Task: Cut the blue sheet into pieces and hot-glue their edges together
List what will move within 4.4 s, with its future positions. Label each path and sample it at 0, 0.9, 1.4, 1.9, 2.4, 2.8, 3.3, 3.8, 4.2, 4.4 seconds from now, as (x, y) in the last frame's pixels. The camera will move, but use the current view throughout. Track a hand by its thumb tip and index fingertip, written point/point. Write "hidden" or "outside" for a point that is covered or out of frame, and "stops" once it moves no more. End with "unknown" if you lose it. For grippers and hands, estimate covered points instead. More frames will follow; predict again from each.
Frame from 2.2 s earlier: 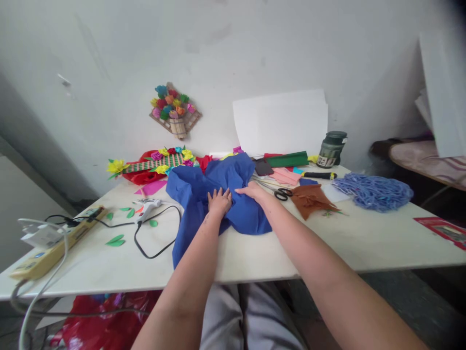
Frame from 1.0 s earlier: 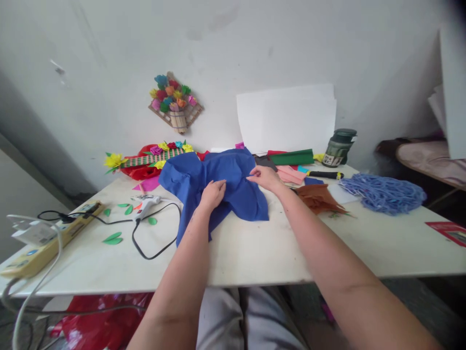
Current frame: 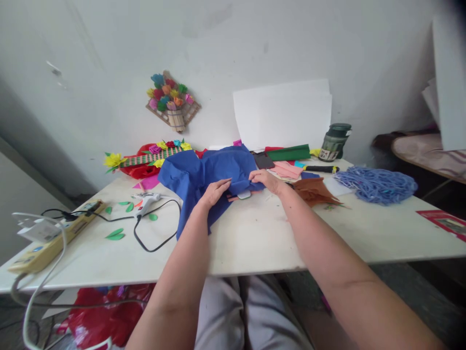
left hand: (229, 183)/(233, 180) (223, 178)/(224, 175) (221, 176)/(223, 176) (227, 186)/(224, 183) (216, 182)/(216, 180) (215, 181)/(216, 180) (220, 201)/(215, 199) (238, 183)/(234, 173) (241, 200)/(235, 187) (243, 204)/(235, 189)
right hand: (253, 180)/(252, 183) (246, 177)/(246, 177) (241, 197)/(237, 178) (241, 199)/(238, 186) (243, 192)/(238, 179) (245, 189)/(241, 177) (250, 193)/(244, 188) (258, 198)/(252, 200) (257, 202)/(258, 200) (251, 196)/(261, 198)

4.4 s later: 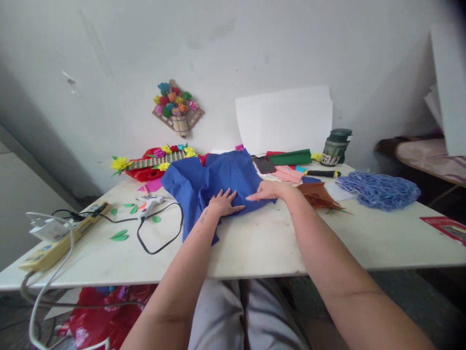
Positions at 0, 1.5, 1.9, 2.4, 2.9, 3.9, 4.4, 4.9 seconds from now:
blue fabric sheet: (210, 184) (219, 188) stops
left hand: (244, 207)/(237, 192) (235, 172)/(219, 165) (233, 177)/(218, 172) (234, 179)/(217, 171) (234, 185)/(229, 179) (243, 198)/(245, 191) (245, 198)/(244, 192) unknown
right hand: (252, 199)/(262, 202) (240, 205)/(239, 189) unknown

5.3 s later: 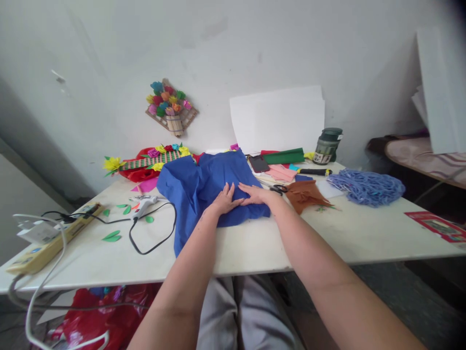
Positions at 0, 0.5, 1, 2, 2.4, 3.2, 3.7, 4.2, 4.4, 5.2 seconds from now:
left hand: (243, 200)/(233, 185) (237, 199)/(231, 186) (236, 200)/(231, 186) (237, 200)/(231, 188) (237, 199)/(231, 188) (235, 201)/(224, 178) (234, 200)/(225, 180) (233, 187)/(231, 179) (233, 190)/(230, 181) (148, 208)/(137, 205)
right hand: (241, 205)/(237, 186) (236, 202)/(237, 184) (237, 202)/(235, 186) (223, 176)/(221, 168) (222, 179)/(220, 174) (227, 191)/(224, 184) stops

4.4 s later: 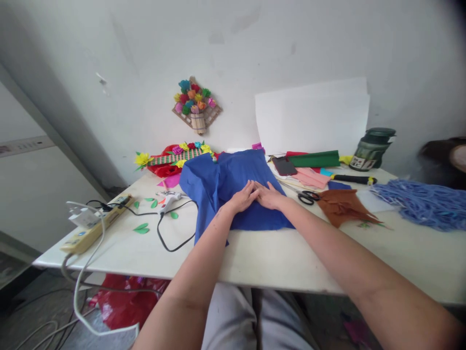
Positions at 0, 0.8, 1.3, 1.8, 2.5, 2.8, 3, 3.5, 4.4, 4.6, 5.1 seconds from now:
white hot glue gun: (170, 200) (166, 199) (155, 180) (194, 180) (240, 180) (241, 168) (257, 164) (252, 172) (263, 174) (266, 175) (290, 169)
left hand: (258, 192)/(254, 183) (173, 203)/(163, 199) (159, 190)/(148, 186) unknown

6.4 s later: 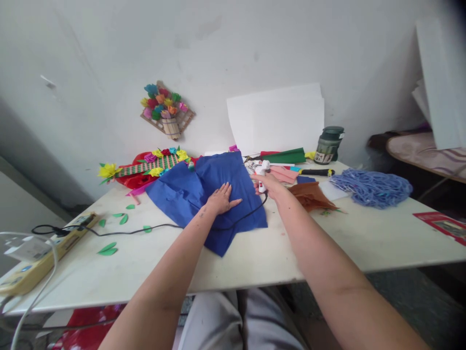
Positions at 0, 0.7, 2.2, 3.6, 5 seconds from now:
blue fabric sheet: (209, 197) (208, 198) (208, 197) (204, 199) (199, 196)
white hot glue gun: (261, 172) (245, 177) (258, 175) (246, 173) (251, 178)
left hand: (241, 201)/(234, 188) (241, 201)/(233, 188) (243, 207)/(238, 191) (241, 201)/(239, 194) (217, 184)/(224, 188)
right hand: (250, 175)/(253, 176) (236, 179)/(237, 178) (248, 178)/(248, 178) (236, 175)/(235, 176) (242, 183)/(244, 182)

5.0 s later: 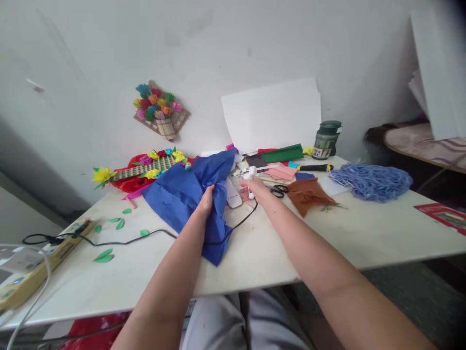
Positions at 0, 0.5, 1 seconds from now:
white hot glue gun: (249, 177) (241, 177) (239, 178)

